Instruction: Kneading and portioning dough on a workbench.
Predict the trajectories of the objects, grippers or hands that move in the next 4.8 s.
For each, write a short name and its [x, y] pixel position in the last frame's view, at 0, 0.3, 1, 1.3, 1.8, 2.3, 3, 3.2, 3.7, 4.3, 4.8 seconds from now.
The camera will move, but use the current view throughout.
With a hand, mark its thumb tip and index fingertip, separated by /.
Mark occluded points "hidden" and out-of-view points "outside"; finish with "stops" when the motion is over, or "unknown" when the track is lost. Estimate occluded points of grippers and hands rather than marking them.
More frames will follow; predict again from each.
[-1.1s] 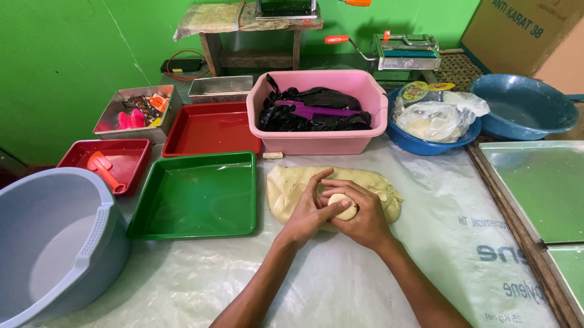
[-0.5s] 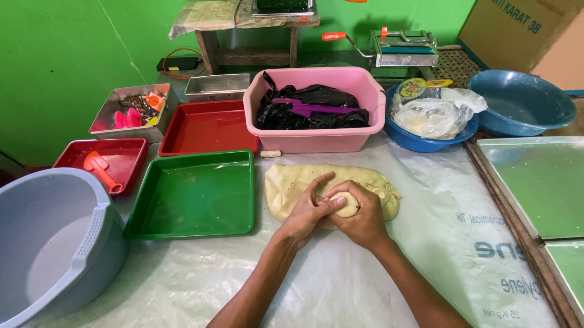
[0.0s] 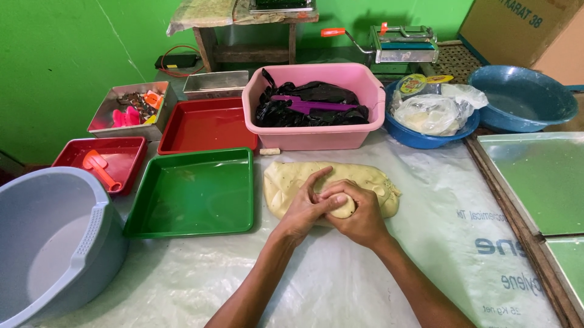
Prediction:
small dough ball: [341, 205] [341, 200] [337, 202] [340, 207] [338, 208] [338, 206] [338, 204] [338, 206] [323, 193] [322, 200] [320, 200]
left hand: [340, 199]/[327, 169] [345, 212]/[333, 169] [332, 194]/[322, 169] [340, 199]/[326, 169] [338, 199]/[326, 169] [335, 198]/[325, 173] [335, 197]/[325, 173] [342, 201]/[328, 170] [341, 197]/[331, 166] [343, 212]/[338, 203] [341, 216]/[334, 205]
right hand: [322, 209]/[321, 197] [325, 206]/[323, 190] [316, 209]/[318, 186] [322, 209]/[316, 193] [321, 213]/[319, 187] [319, 211]/[318, 192] [323, 205]/[323, 191] [321, 206]/[321, 194] [324, 207]/[319, 183] [329, 200]/[313, 191] [325, 207]/[312, 197]

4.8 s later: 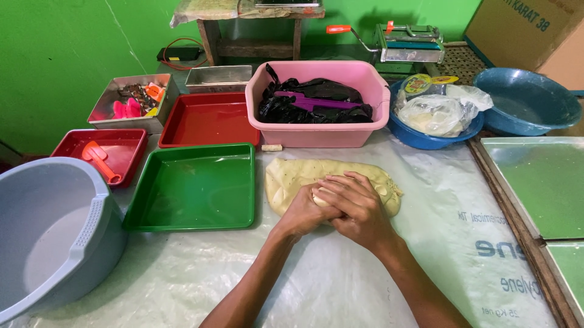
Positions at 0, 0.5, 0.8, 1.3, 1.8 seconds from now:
small dough ball: [322, 197] [321, 189] [329, 193] [337, 186] [339, 185]
left hand: [343, 214]/[337, 202] [322, 174]/[328, 170] [323, 174]/[328, 165] [321, 174]/[331, 171] [325, 175]/[336, 170]
right hand: [327, 204]/[315, 194] [318, 204]/[328, 167] [318, 203]/[324, 179] [326, 197]/[339, 168] [328, 197]/[342, 167]

